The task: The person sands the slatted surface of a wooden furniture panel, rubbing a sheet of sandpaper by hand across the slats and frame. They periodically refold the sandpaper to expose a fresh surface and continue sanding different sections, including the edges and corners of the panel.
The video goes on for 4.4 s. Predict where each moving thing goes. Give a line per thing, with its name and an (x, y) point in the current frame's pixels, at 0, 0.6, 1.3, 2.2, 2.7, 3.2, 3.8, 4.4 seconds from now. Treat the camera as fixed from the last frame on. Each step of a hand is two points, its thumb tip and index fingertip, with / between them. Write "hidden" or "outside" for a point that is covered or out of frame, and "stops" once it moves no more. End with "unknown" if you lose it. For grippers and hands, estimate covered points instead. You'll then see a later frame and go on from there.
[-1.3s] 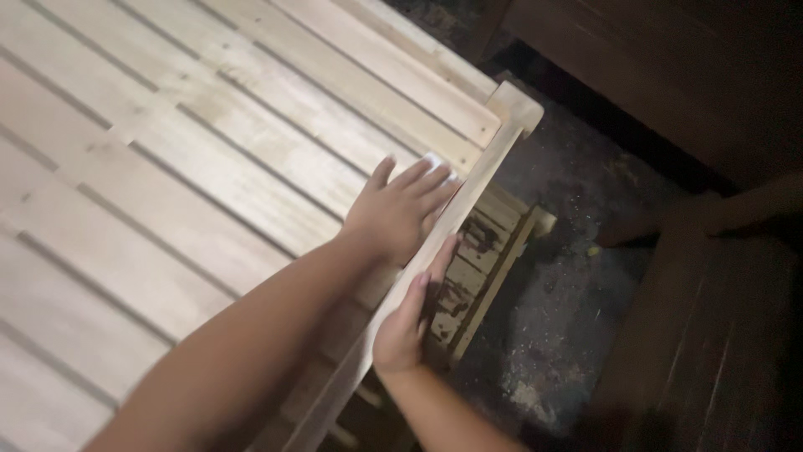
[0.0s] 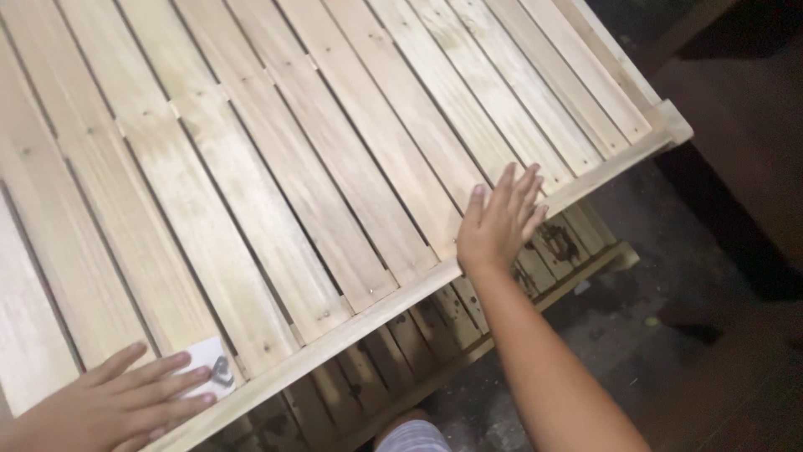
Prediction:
folded white-backed sandpaper: (205, 370) (397, 256) (452, 215) (250, 325) (267, 339) (124, 401) (117, 409) (90, 417)
left hand: (166, 443)/(208, 404) (380, 302)/(409, 275) (435, 251)/(462, 231) outside outside outside stops
right hand: (476, 189)/(514, 165) (479, 185)/(510, 159) (479, 181)/(504, 157) (273, 298)/(242, 292) (275, 338)/(236, 344) (182, 396)/(118, 427) (168, 405)/(115, 433) (161, 406)/(109, 435)

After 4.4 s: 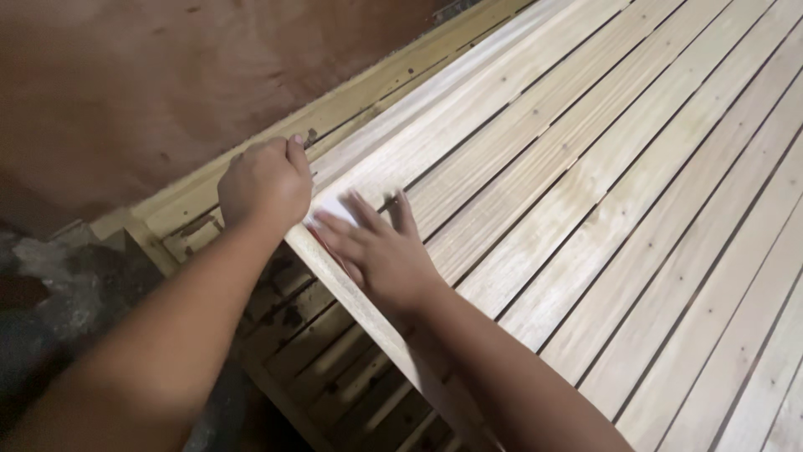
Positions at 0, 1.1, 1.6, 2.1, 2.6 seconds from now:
folded white-backed sandpaper: (330, 213) (348, 239) (358, 251) (361, 255) (367, 260)
right hand: (342, 261)/(316, 230) (354, 277)/(330, 244) (371, 290)/(343, 260) (372, 294)/(345, 264) (377, 298)/(350, 270)

